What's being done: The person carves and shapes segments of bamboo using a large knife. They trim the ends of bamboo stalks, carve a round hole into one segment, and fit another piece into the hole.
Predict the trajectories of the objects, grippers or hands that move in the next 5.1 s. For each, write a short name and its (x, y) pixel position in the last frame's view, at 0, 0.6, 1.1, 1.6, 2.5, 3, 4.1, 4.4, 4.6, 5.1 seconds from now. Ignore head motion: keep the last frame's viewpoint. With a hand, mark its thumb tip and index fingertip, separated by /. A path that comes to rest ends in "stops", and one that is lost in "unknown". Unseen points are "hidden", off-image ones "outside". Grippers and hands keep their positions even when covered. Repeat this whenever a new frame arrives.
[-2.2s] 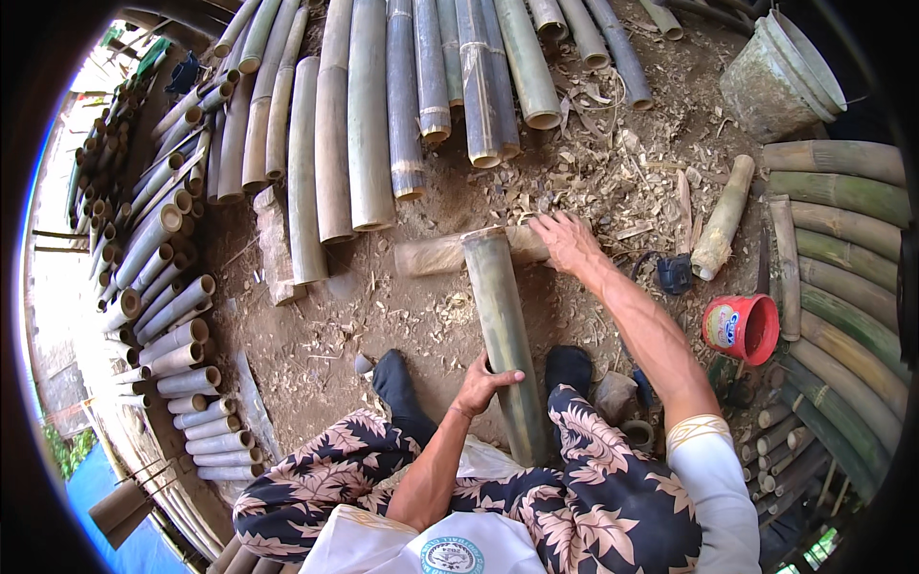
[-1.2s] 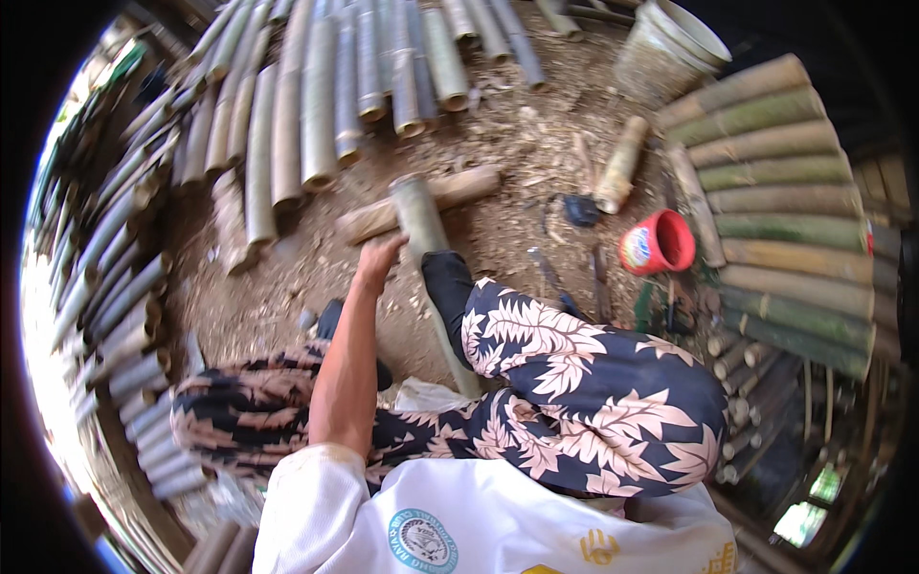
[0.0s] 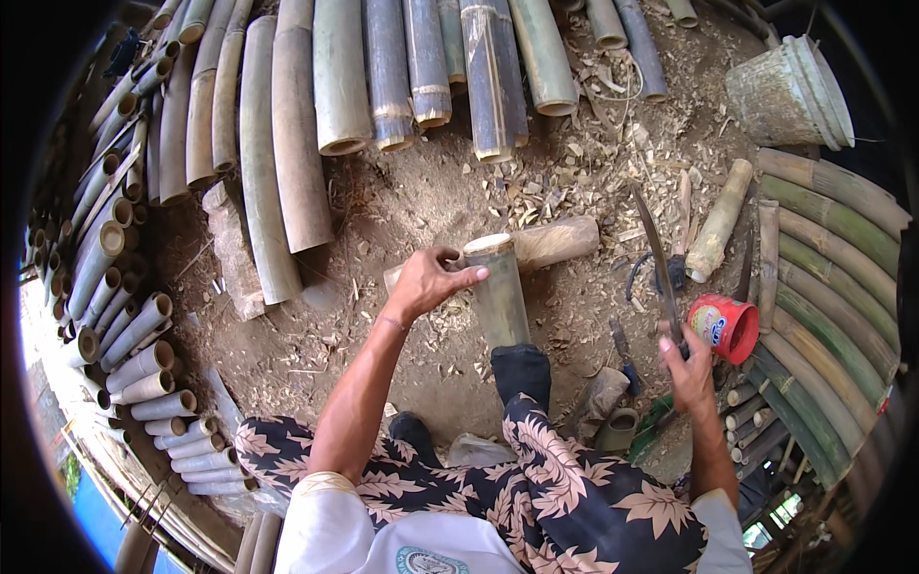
long machete: (663, 280) (599, 261) (581, 261) (709, 267) (761, 383) (572, 252) (571, 247) (591, 259) (635, 246) (641, 236)
dark purple-grey bamboo pole: (485, 69) (485, 69) (485, 69) (485, 69) (485, 69) (499, 9) (189, 310) (484, 525) (511, 472) (509, 435)
left hand: (485, 271)/(452, 257) (503, 258)/(458, 268) (500, 258)/(458, 266) (526, 310)/(497, 287) (478, 257)/(445, 248) (509, 146)/(479, 141) (338, 342)/(267, 277) outside/(276, 533) outside/(307, 511) outside/(299, 492)
right hand: (663, 342)/(664, 331) (640, 283)/(660, 281) (609, 268)/(643, 257) (725, 329)/(734, 291) (745, 421)/(766, 404) (562, 307)/(605, 276) (547, 305)/(582, 269) (576, 314)/(585, 290) (627, 308)/(626, 279) (647, 303)/(640, 283)

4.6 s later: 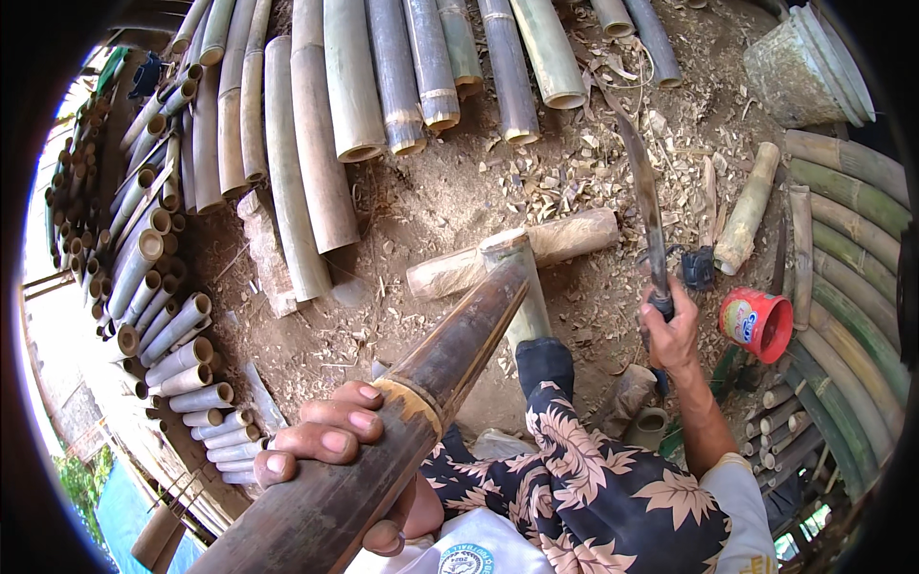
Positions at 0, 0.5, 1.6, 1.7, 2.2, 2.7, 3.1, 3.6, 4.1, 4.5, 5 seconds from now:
long machete: (650, 237) (656, 226) (645, 274) (656, 247) (663, 268) (452, 148) (349, 145) (425, 239) (438, 261) stops
dark purple-grey bamboo pole: (381, 428) (384, 405) (394, 385) (302, 205) (521, 44) stops
pale frayed bamboo mallet: (748, 208) (748, 208) (748, 208) (748, 208) (748, 208) (757, 210) (859, 200) (667, 288) (706, 232) (659, 200) (749, 110)
left hand: (408, 565)/(277, 464) (401, 561)/(273, 448) (406, 455)/(305, 329) (472, 234)/(385, 187) (479, 63)/(423, 46) (456, 199)/(459, 198) (367, 211)/(367, 210) (403, 260)/(376, 264) (416, 275)/(380, 282) (413, 283)/(377, 290) (415, 283)/(380, 289)
right hand: (644, 301)/(644, 271) (664, 296)/(657, 275) (678, 282)/(692, 274) (693, 297)/(700, 261) (652, 343)/(691, 291) (720, 227)/(758, 246) (803, 278)/(778, 234) (666, 338)/(665, 287) (695, 345)/(689, 265) (646, 331)/(665, 227) (675, 179)/(706, 85)

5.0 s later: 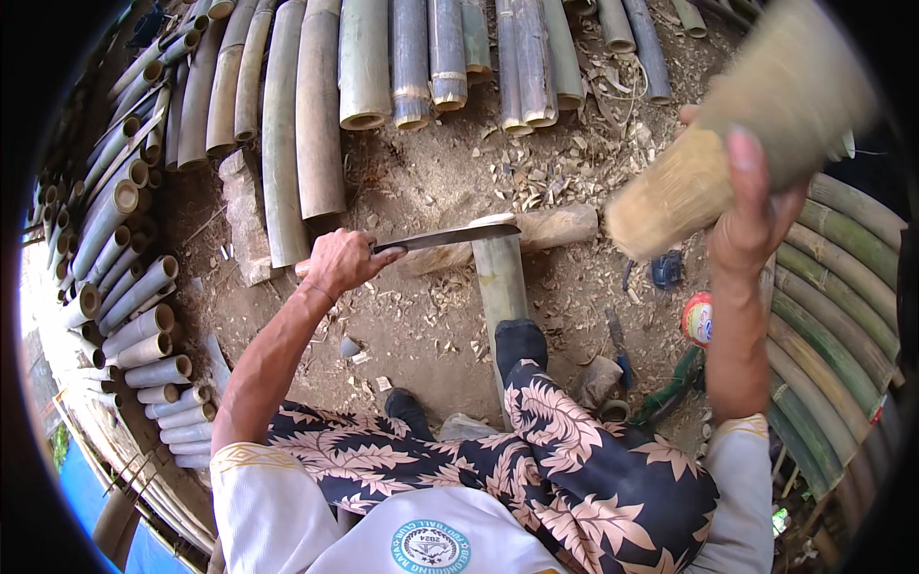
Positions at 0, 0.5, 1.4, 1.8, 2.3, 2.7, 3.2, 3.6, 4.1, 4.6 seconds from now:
long machete: (424, 241) (431, 240) (452, 166) (445, 307) (441, 300) (418, 298) (440, 284) (443, 282) (440, 276) (455, 296)
pale frayed bamboo mallet: (747, 129) (761, 172) (707, 203) (639, 218) (590, 212) (555, 288) (529, 430) (558, 341) (540, 351) (553, 381)
left hand: (403, 254)/(364, 258) (409, 253)/(376, 253) (428, 186)/(384, 174) (396, 324)/(390, 313) (390, 320)/(386, 310) (385, 301)/(378, 296) (387, 299)/(380, 293) (389, 294)/(381, 290) (390, 291)/(384, 285) (423, 316)/(399, 299)
right hand: (684, 171)/(713, 106) (677, 204)/(708, 160) (690, 276)/(659, 227) (637, 313)/(649, 236) (609, 320)/(627, 229) (597, 306)/(567, 269) (581, 354)/(559, 340) (598, 313)/(578, 284) (598, 343)/(589, 309) (607, 383)/(607, 326)

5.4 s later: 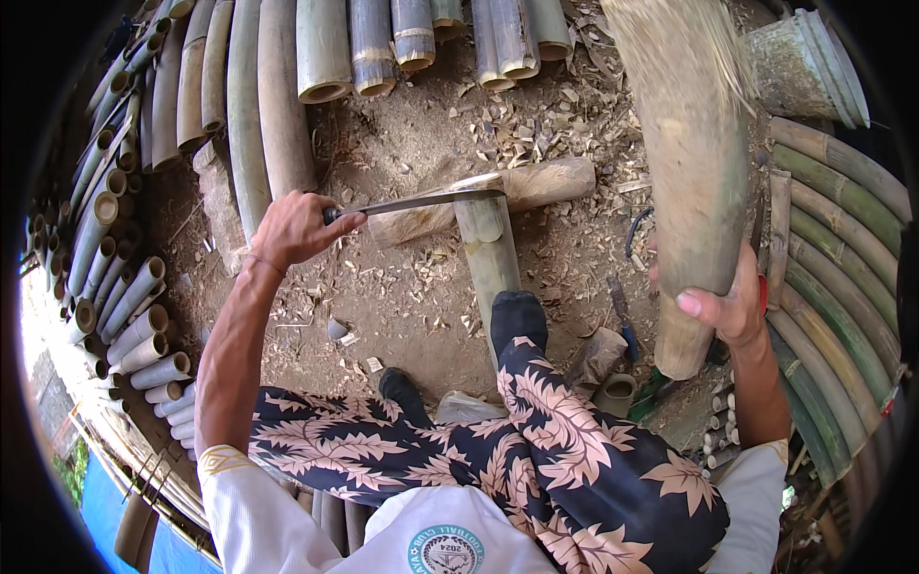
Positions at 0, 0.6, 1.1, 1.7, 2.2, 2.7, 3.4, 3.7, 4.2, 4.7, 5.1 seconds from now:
long machete: (405, 204) (400, 208) (408, 206) (402, 218) (414, 255) (414, 253) (318, 159) (262, 55) (253, 64) (301, 74) (301, 74)
pale frayed bamboo mallet: (696, 172) (636, 94) (663, 105) (532, 155) (572, 146) (494, 294) (536, 294) (576, 303) (564, 312) stops
short curved carving knife: hidden hidden hidden hidden hidden hidden hidden hidden (681, 369) (694, 374) (765, 349)
left hand: (364, 221)/(317, 233) (364, 229)/(324, 240) (373, 225)/(324, 238) (372, 238)/(330, 247) (365, 284)/(354, 265) (362, 279)/(353, 263) (327, 198)/(325, 212) (276, 97)/(255, 110) (262, 107)/(247, 102) (269, 148)/(255, 134) (391, 259)/(393, 236)
right hand: (684, 299)/(675, 211) (585, 176)/(644, 89) (569, 199)/(606, 114) (548, 238)/(573, 146) (590, 250)/(621, 154) (573, 301)/(541, 241) (588, 325)/(587, 261) (543, 355)/(594, 328) (622, 393)/(642, 390) (665, 378)/(674, 379) (741, 364)/(756, 355)

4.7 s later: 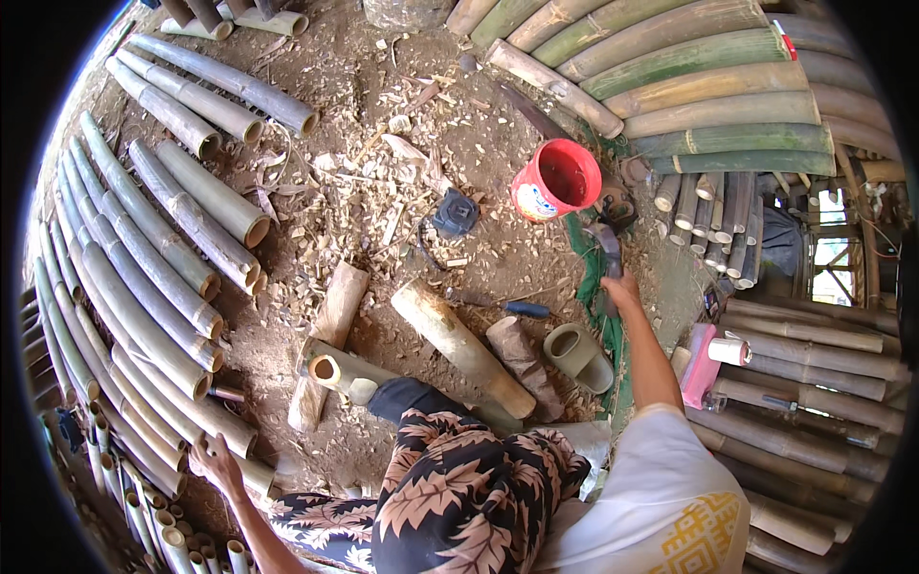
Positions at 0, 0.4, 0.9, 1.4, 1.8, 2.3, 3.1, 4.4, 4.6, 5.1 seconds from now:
short curved carving knife: (610, 255) (605, 186) (584, 133) (329, 373) (328, 376) (326, 376) (358, 347) (308, 370) (285, 376) (294, 379)
left hand: (215, 439)/(202, 437) (313, 438)/(303, 425) (372, 455)/(361, 445) (363, 375)/(394, 337) (356, 361)/(374, 339) (301, 393)/(325, 396) (340, 424)/(344, 423) (353, 357)/(374, 366) (326, 369)/(336, 360) (334, 362)/(353, 362)
right hand: (600, 280)/(612, 269) (615, 213)/(622, 188) (606, 158)/(610, 147) (389, 340)/(358, 337) (392, 354)/(375, 345) (382, 373)/(374, 358) (409, 350)/(401, 333) (373, 361)/(357, 351) (353, 355)/(342, 351) (358, 363)/(351, 353)

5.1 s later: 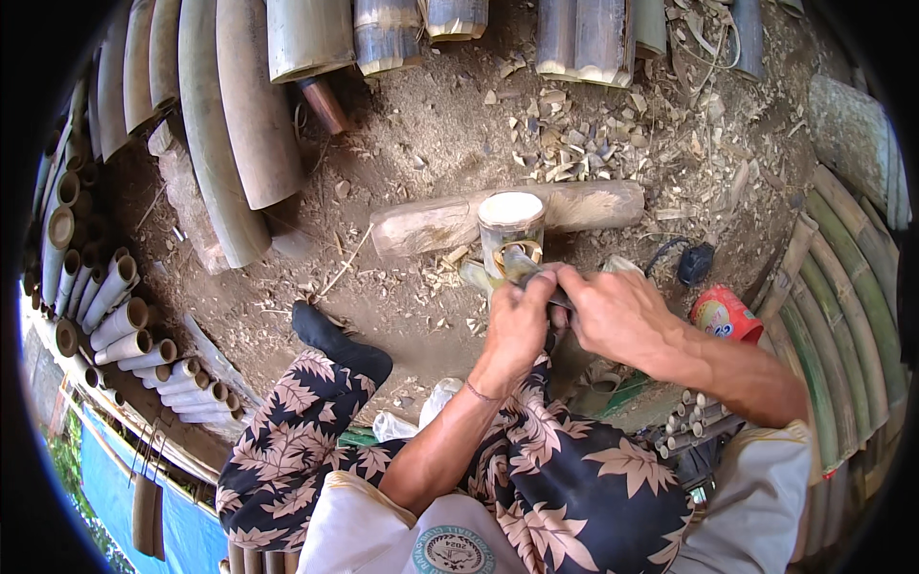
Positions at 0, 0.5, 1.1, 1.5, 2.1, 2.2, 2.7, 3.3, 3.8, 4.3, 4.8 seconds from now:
short curved carving knife: (538, 281) (560, 298) (624, 328) (619, 322) (644, 293) (642, 292) (598, 331) (475, 300) (477, 306) (481, 339) (469, 321)
oval green bamboo chip: (474, 273) (466, 271) (824, 298) hidden hidden hidden hidden hidden hidden hidden hidden
left hand: (546, 272)/(562, 296) (466, 296)/(462, 263) (845, 352)/(809, 265) (877, 281)/(861, 338) (474, 346)/(470, 373) (475, 339)/(473, 366) (543, 408)/(526, 332) (434, 331)/(427, 311) (438, 341)/(429, 320) (432, 377)/(436, 354) (405, 347)/(413, 328)
right hand: (573, 313)/(570, 286) (591, 308)/(583, 289) (606, 335)/(605, 331) (599, 335)/(600, 330) (625, 316)/(624, 306) (623, 316)/(622, 306) (595, 324)/(571, 331) (500, 274)/(471, 281) (498, 273)/(474, 289) (498, 313)/(475, 322) (480, 310)/(456, 314)

